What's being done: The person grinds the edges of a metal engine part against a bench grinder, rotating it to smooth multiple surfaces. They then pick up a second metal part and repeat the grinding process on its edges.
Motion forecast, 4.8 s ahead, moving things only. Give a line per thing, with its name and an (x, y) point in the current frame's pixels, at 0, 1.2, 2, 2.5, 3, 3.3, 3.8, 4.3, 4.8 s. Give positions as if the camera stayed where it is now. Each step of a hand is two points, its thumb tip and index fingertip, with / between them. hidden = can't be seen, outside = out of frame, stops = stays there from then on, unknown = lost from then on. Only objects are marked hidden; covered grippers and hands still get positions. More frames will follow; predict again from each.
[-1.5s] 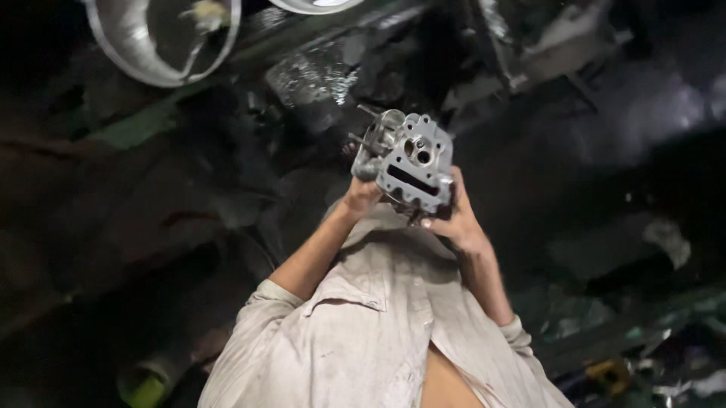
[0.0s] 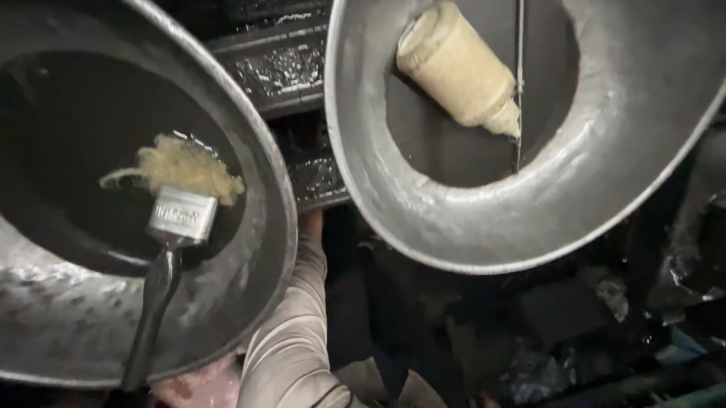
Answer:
left hand: (335, 174)/(324, 171) outside outside/(501, 371) outside/(704, 407) (687, 402)/(651, 369) (689, 387)/(652, 350) (587, 304)/(559, 269) (591, 314)/(592, 295) (488, 365)/(516, 335)
right hand: (457, 362)/(462, 358) outside outside outside/(602, 406) outside outside outside outside outside/(605, 401)

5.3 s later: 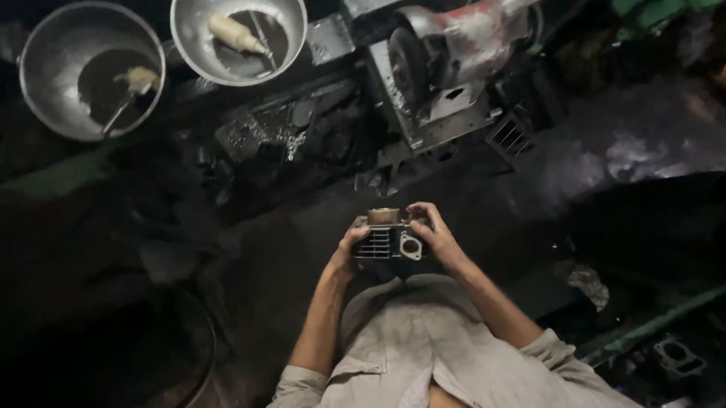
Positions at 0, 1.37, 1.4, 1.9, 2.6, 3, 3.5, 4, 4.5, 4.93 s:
black finned engine cylinder block: (387, 237) (475, 50) (472, 48) (465, 50) (466, 70) (468, 75) (458, 57) (466, 49) (460, 55) (472, 88)
left hand: (364, 229)/(384, 224) (446, 98)/(449, 100) (444, 97)/(448, 101) (442, 104)/(445, 113) (442, 118)/(453, 128) (440, 126)/(452, 138) (436, 110)/(458, 124) (438, 115)/(461, 131) (435, 111)/(455, 125) (436, 135)/(451, 152)
right hand: (414, 224)/(412, 211) (480, 101)/(474, 97) (478, 100)/(473, 97) (479, 101)/(471, 101) (474, 100)/(481, 99) (472, 113)/(484, 108) (462, 97)/(488, 94) (466, 97)/(487, 100) (458, 100)/(477, 104) (502, 144)/(485, 140)

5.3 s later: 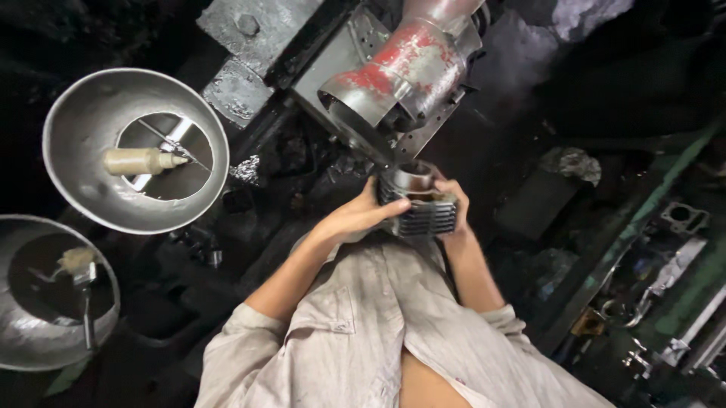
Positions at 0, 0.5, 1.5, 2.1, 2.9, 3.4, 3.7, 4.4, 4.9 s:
black finned engine cylinder block: (417, 203) (404, 188) (387, 174) (380, 172) (383, 207) (419, 220) (411, 211) (399, 193) (412, 197)
left hand: (401, 197)/(383, 173) (375, 178)/(394, 166) (352, 152)/(390, 154) (351, 151)/(390, 154) (354, 181)/(386, 188) (406, 227)/(386, 198) (386, 204)/(390, 187) (373, 180)/(378, 166) (377, 183)/(395, 170)
right hand: (441, 183)/(417, 167) (428, 162)/(413, 153) (387, 172)/(413, 143) (376, 176)/(411, 144) (418, 187)/(415, 165) (452, 193)/(424, 192) (440, 186)/(416, 183) (409, 186)/(416, 160) (416, 198)/(425, 167)

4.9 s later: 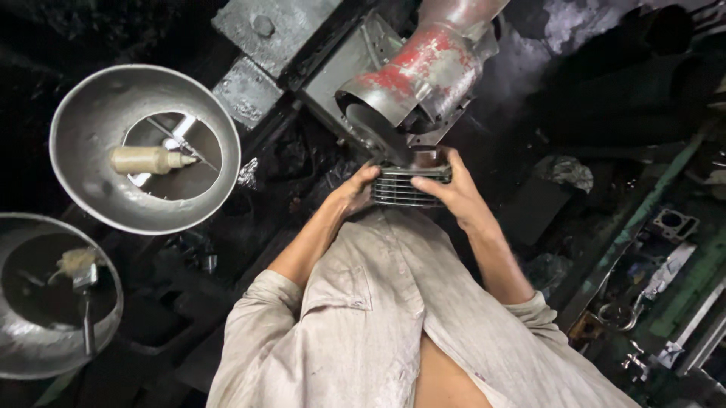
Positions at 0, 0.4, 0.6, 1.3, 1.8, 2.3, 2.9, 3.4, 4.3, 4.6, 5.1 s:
black finned engine cylinder block: (411, 182) (402, 173) (395, 174) (405, 169) (385, 178) (420, 223) (412, 186) (404, 173) (387, 162) (386, 191) (415, 197)
left hand: (376, 167)/(393, 157) (377, 157)/(396, 155) (371, 158)/(391, 162) (380, 156)/(417, 149) (365, 163)/(399, 164) (403, 213)/(399, 181) (387, 181)/(389, 160) (379, 166)/(391, 156) (360, 154)/(392, 158) (349, 176)/(382, 180) (404, 191)/(405, 179)
right hand: (416, 182)/(426, 151) (398, 169)/(425, 144) (393, 168)/(420, 147) (394, 173)/(434, 137) (389, 180)/(418, 153) (464, 189)/(421, 182) (435, 161)/(420, 157) (410, 158)/(414, 144) (384, 153)/(400, 142) (431, 182)/(423, 158) (455, 182)/(434, 176)

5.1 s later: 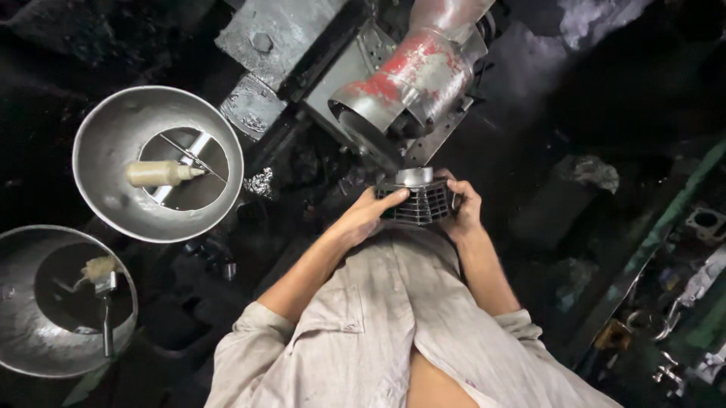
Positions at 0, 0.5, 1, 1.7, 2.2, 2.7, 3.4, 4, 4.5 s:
black finned engine cylinder block: (416, 199) (428, 190) (422, 178) (424, 193) (432, 181) (428, 168) (409, 175) (422, 175) (447, 183)
left hand: (404, 193)/(406, 182) (399, 191)/(411, 169) (396, 175)/(404, 167) (418, 192)/(408, 174) (415, 177)/(415, 167) (393, 151)/(425, 160) (401, 178)/(384, 157) (400, 165)/(409, 153) (432, 192)/(409, 148)
right hand: (454, 183)/(435, 179) (464, 176)/(453, 168) (453, 163)/(442, 160) (465, 184)/(451, 169) (476, 169)/(458, 160) (441, 160)/(456, 148) (440, 168)/(429, 155) (464, 167)/(452, 154) (470, 168)/(429, 154)

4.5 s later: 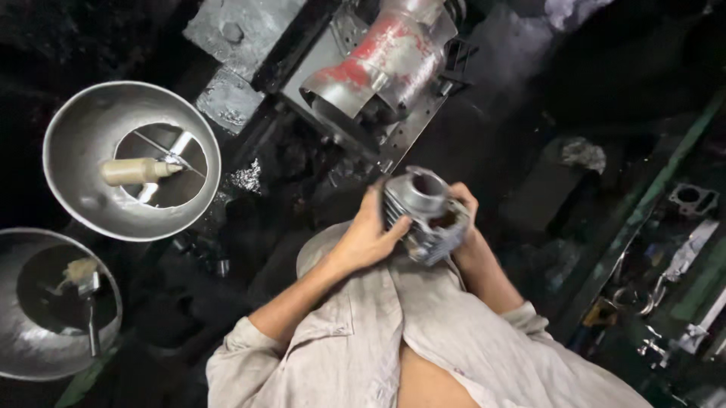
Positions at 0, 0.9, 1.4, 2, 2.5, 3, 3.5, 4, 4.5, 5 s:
black finned engine cylinder block: (423, 213) (378, 212) (357, 200) (364, 210) (374, 204) (375, 191) (409, 218) (384, 195) (415, 200) (387, 183)
left hand: (408, 223)/(386, 178) (334, 213)/(377, 200) (358, 212)/(328, 183) (333, 201)/(364, 198) (377, 228)/(336, 175) (357, 190)/(370, 177) (384, 237)/(372, 189) (374, 199)/(370, 179) (387, 209)/(396, 186) (365, 196)/(374, 190)
right hand: (445, 198)/(405, 184) (441, 171)/(415, 183) (391, 176)/(373, 166) (412, 186)/(400, 186) (399, 176)/(383, 175) (404, 166)/(394, 162) (443, 193)/(418, 180) (411, 167)/(400, 168) (446, 194)/(452, 164) (413, 154)/(396, 161)

